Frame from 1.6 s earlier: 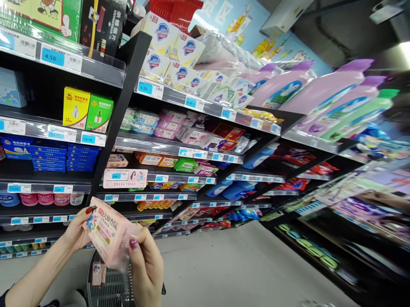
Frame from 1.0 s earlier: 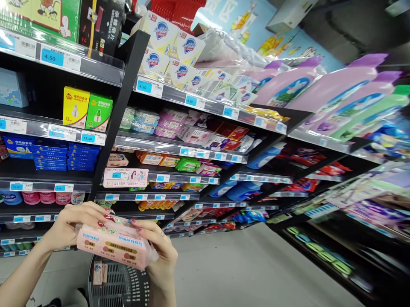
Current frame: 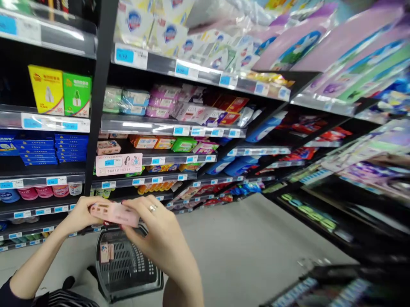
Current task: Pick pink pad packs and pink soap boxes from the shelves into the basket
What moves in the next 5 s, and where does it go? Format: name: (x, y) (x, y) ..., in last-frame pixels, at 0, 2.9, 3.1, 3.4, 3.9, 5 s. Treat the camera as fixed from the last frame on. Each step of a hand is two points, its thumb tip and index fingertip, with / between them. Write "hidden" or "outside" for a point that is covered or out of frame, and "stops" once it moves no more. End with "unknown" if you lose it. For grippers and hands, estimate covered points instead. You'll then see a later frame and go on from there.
pink wrapped soap pack: (114, 213) hidden hidden hidden (116, 242) (116, 242)
pink wrapped soap pack: (108, 148) (108, 147) (113, 143) (127, 171) (115, 173) (126, 179)
right hand: (125, 220)/(120, 207) (113, 149)/(111, 142) (117, 149)/(116, 141) (129, 184)/(136, 165) (138, 188)/(137, 175) (146, 181)/(142, 184)

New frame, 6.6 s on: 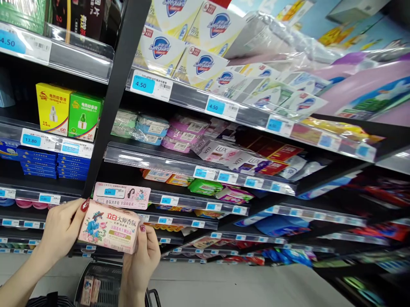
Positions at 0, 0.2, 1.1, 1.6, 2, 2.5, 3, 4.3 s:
pink wrapped soap pack: (110, 228) (110, 230) (116, 234) (115, 235) (114, 221) (114, 222) (113, 224) (105, 244)
left hand: (84, 204)/(86, 214) (84, 211)/(81, 230) (97, 203)/(96, 214) (98, 201)/(100, 209) (104, 204)/(111, 206) (100, 211)/(109, 222) (99, 207)/(112, 211) (90, 253)/(97, 225)
right hand: (142, 225)/(136, 232) (138, 221)/(133, 226) (144, 245)/(139, 249) (141, 248)/(131, 247) (138, 219)/(138, 232) (133, 215)/(135, 224) (138, 220)/(138, 233) (135, 254)/(133, 255)

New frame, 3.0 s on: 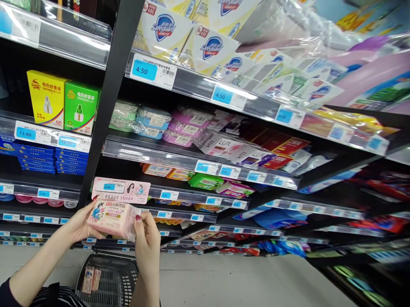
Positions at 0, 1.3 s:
pink wrapped soap pack: (112, 218) (103, 239)
left hand: (98, 201)/(111, 205) (88, 248)/(94, 220)
right hand: (137, 214)/(137, 227) (133, 248)/(131, 250)

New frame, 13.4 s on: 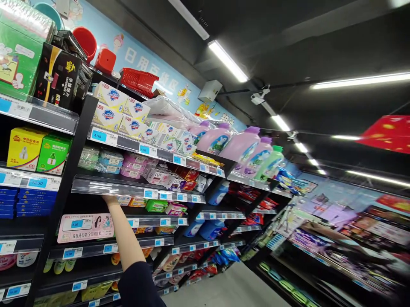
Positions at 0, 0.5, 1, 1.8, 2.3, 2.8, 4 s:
pink wrapped soap pack: hidden (90, 248) (96, 271) (93, 271) (91, 260) (89, 266) (87, 292)

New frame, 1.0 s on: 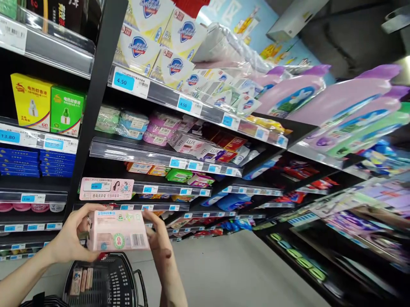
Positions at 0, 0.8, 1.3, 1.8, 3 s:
pink wrapped soap pack: (119, 230) (115, 229) (113, 220) (111, 225) (111, 246)
left hand: (100, 251)/(105, 210) (100, 223)/(106, 202) (106, 237)/(96, 192) (108, 224)/(114, 202) (109, 243)/(114, 220)
right hand: (155, 251)/(139, 211) (117, 241)/(130, 222) (133, 216)/(120, 203) unknown

